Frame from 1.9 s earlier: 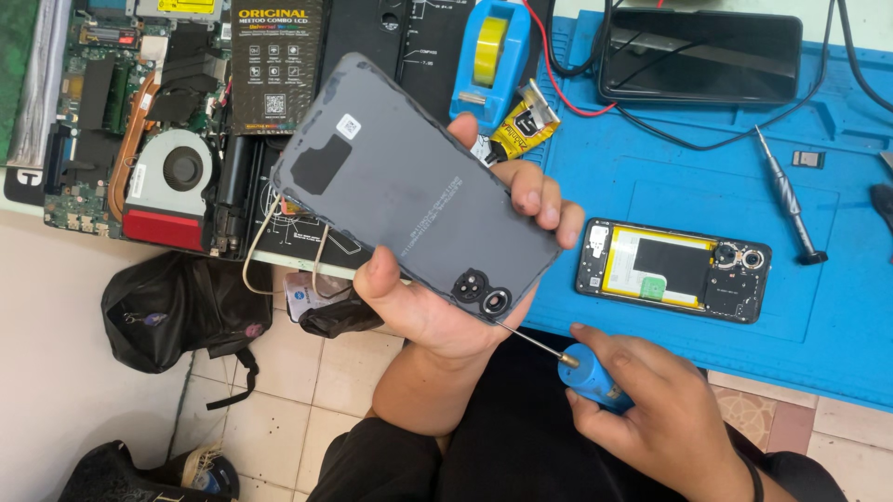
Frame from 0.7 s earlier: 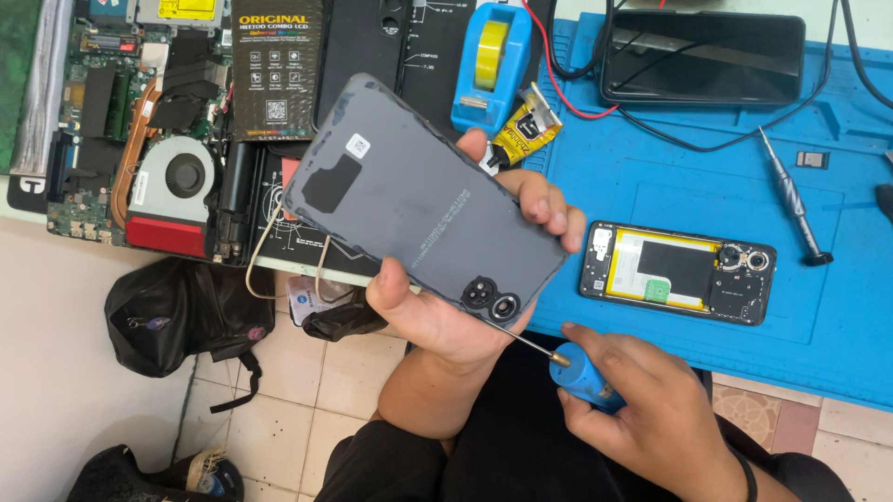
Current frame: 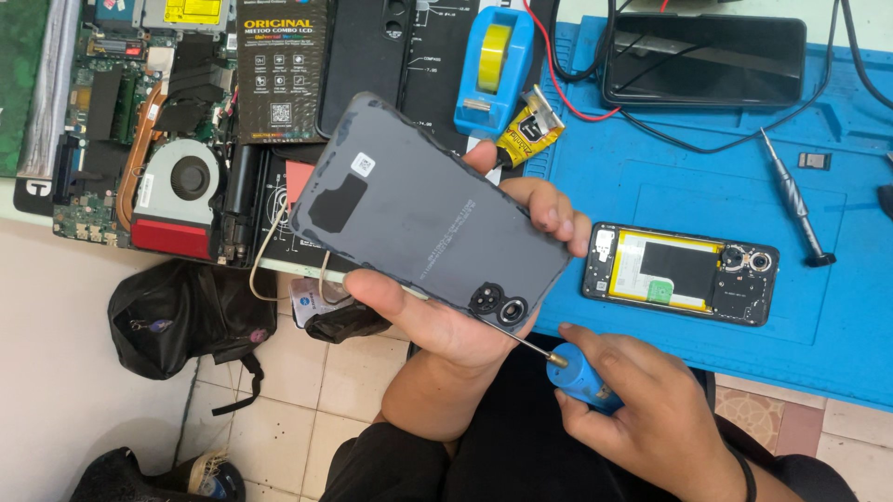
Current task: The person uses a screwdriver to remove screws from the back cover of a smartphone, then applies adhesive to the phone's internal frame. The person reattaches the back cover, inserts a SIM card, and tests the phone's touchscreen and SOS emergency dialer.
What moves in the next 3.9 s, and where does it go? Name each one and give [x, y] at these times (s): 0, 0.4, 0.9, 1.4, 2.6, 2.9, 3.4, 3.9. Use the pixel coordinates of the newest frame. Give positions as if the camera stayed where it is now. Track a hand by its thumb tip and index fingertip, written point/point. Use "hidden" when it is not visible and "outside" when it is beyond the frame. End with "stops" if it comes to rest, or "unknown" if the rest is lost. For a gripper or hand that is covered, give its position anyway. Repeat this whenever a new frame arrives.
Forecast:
grey phone back cover: [428, 213] [422, 234] [517, 229] [532, 234] [543, 223] [562, 239] [517, 219] [532, 225]
blue electric screwdriver tool: [582, 378] [571, 389] [618, 368] [618, 368] [656, 373] [672, 340] [675, 379] [644, 371]
left hand: [337, 290]/[489, 181] [325, 314]/[480, 200] [425, 299]/[568, 197] [437, 296]/[587, 198] [450, 250]/[588, 189] [464, 237]/[585, 173] [410, 211]/[530, 140] [382, 237]/[551, 154]
right hand: [563, 390]/[563, 332] [551, 402]/[551, 343] [599, 384]/[601, 324] [598, 381]/[603, 320] [642, 392]/[623, 316] [657, 351]/[639, 288] [661, 409]/[649, 341] [629, 398]/[619, 334]

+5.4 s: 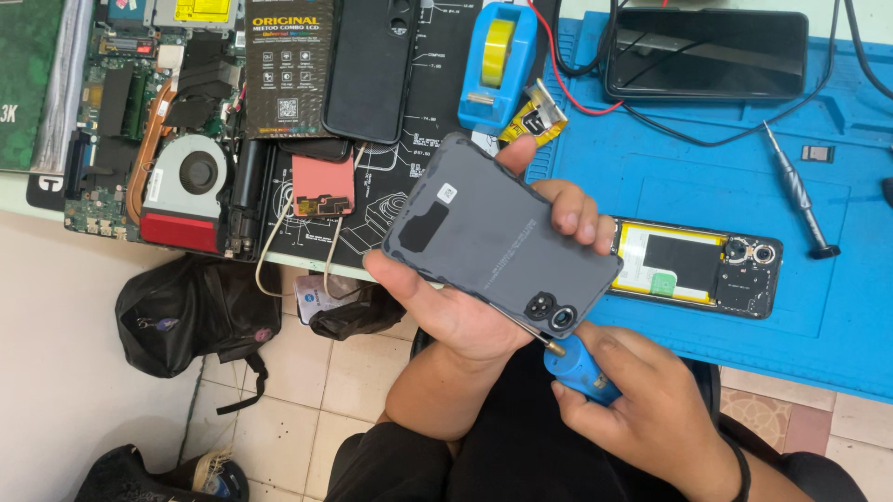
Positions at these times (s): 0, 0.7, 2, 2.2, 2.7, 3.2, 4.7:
grey phone back cover: [500, 237] [492, 238] [516, 242] [518, 243] [515, 243] [526, 254] [526, 257]
blue electric screwdriver tool: [580, 370] [567, 370] [574, 362] [570, 362] [573, 360] [560, 364] [558, 364]
left hand: [356, 264]/[520, 172] [355, 292]/[511, 171] [397, 250]/[480, 177] [401, 251]/[483, 176] [397, 252]/[475, 179] [395, 245]/[491, 200] [384, 232]/[509, 210]
right hand: [561, 386]/[570, 330] [545, 381]/[553, 336] [556, 376]/[564, 328] [550, 375]/[560, 328] [552, 370]/[562, 328] [540, 376]/[548, 334] [538, 371]/[553, 325]

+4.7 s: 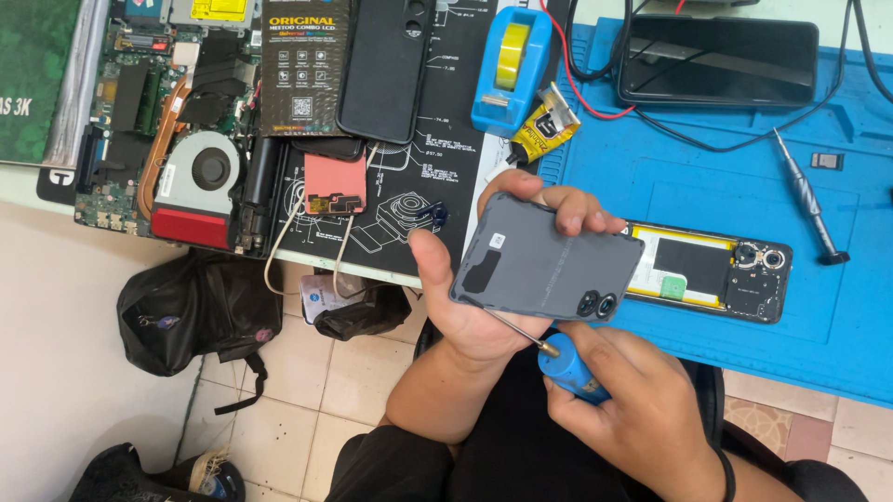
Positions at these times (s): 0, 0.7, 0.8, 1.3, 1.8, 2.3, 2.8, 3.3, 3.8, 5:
grey phone back cover: [544, 259] [544, 266] [540, 265] [546, 275] [545, 270] [545, 271] [544, 269] [535, 261] [533, 267] [533, 290]
blue electric screwdriver tool: [571, 368] [568, 372] [573, 372] [583, 374] [581, 369] [584, 363] [580, 363] [579, 361] [583, 361] [624, 384]
left hand: [405, 232]/[529, 213] [444, 221]/[543, 219] [443, 220]/[532, 230] [462, 230]/[545, 248] [454, 222]/[541, 237] [463, 220]/[549, 231] [457, 217]/[542, 235] [415, 207]/[520, 217] [410, 208]/[523, 222] [407, 209]/[553, 175]
right hand: [550, 376]/[566, 330] [547, 384]/[559, 337] [553, 385]/[563, 337] [562, 381]/[572, 333] [558, 374]/[573, 325] [563, 371]/[577, 319] [561, 369]/[573, 318] [562, 368]/[574, 319] [569, 368]/[579, 323] [609, 396]/[589, 336]

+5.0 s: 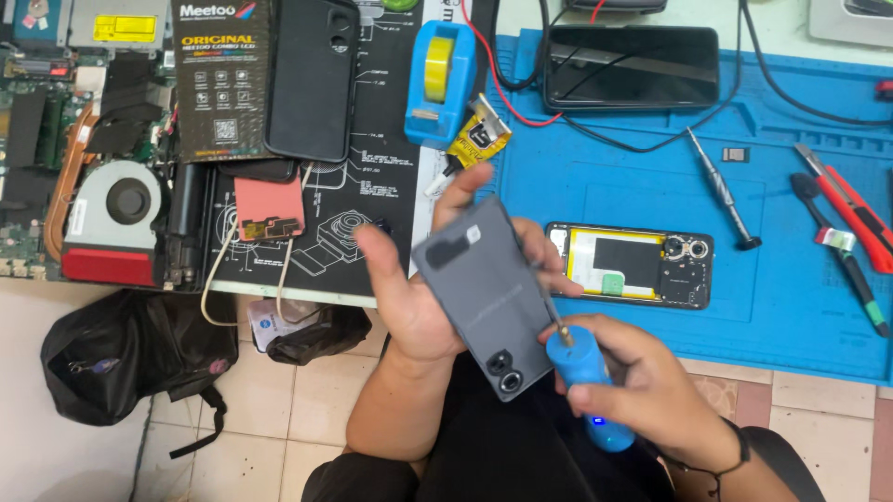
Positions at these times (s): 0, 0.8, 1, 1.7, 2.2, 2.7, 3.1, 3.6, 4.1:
grey phone back cover: [488, 297] [428, 332] [431, 333] [428, 320] [468, 227] stops
blue electric screwdriver tool: [586, 379] [585, 355] [602, 337] [634, 345] [651, 367] [611, 419] [624, 444] [627, 452] [606, 433]
left hand: [349, 228]/[494, 182] [418, 251]/[497, 212] [431, 266]/[521, 210] [414, 246]/[459, 242] [487, 176]/[475, 101] [521, 415]/[518, 403] [520, 438]/[513, 425] [525, 444]/[511, 437] [529, 432]/[518, 420]
right hand: [572, 393]/[549, 335] [566, 387]/[559, 323] [584, 358]/[588, 296] [613, 370]/[613, 310] [623, 364]/[613, 308] [578, 427]/[600, 431] [590, 449]/[616, 453] [594, 459]/[613, 459] [576, 443]/[583, 440]

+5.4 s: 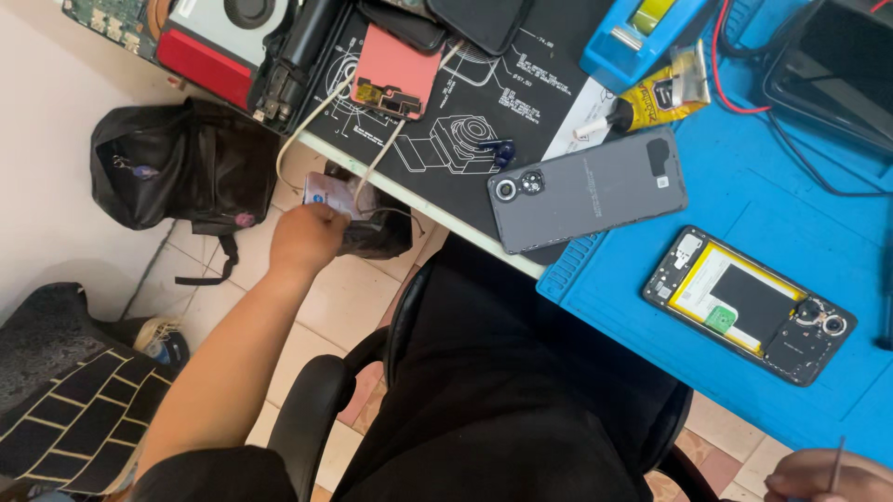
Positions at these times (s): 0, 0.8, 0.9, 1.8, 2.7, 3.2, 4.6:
blue electric screwdriver tool: [833, 488] outside outside hidden outside stops
yellow adhesive tube: [661, 95] [661, 95] [661, 95] [661, 95] [661, 95] [639, 96] outside
left hand: [353, 214]/[339, 222] [358, 207]/[337, 208] [360, 222]/[342, 222] [493, 329]/[490, 292] [635, 338]/[645, 249] [655, 337]/[664, 257] [548, 339]/[547, 360]
right hand: [772, 437]/[753, 438] outside outside outside [860, 326]/[878, 282] [655, 86]/[698, 63] [832, 452]/[867, 420]

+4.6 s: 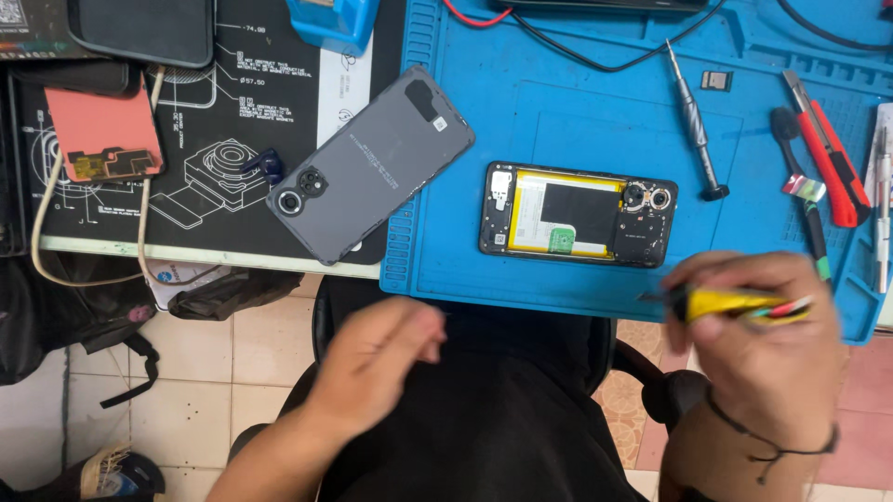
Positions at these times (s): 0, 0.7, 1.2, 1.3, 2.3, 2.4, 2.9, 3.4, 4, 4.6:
yellow adhesive tube: [737, 304] [558, 209] [556, 221] [556, 221] [569, 200] [571, 198] [571, 199] [574, 188] [577, 177] [583, 172]
left hand: [435, 325]/[448, 342] [398, 292]/[400, 310] [388, 278]/[395, 300] stops
right hand: [698, 322]/[717, 278] [528, 234]/[546, 199] [525, 244]/[544, 212] [526, 238]/[547, 209] [536, 216]/[563, 194] [537, 212]/[565, 193] [540, 211]/[565, 194] [545, 195]/[566, 183] [545, 178]/[567, 172] [551, 168]/[575, 173]

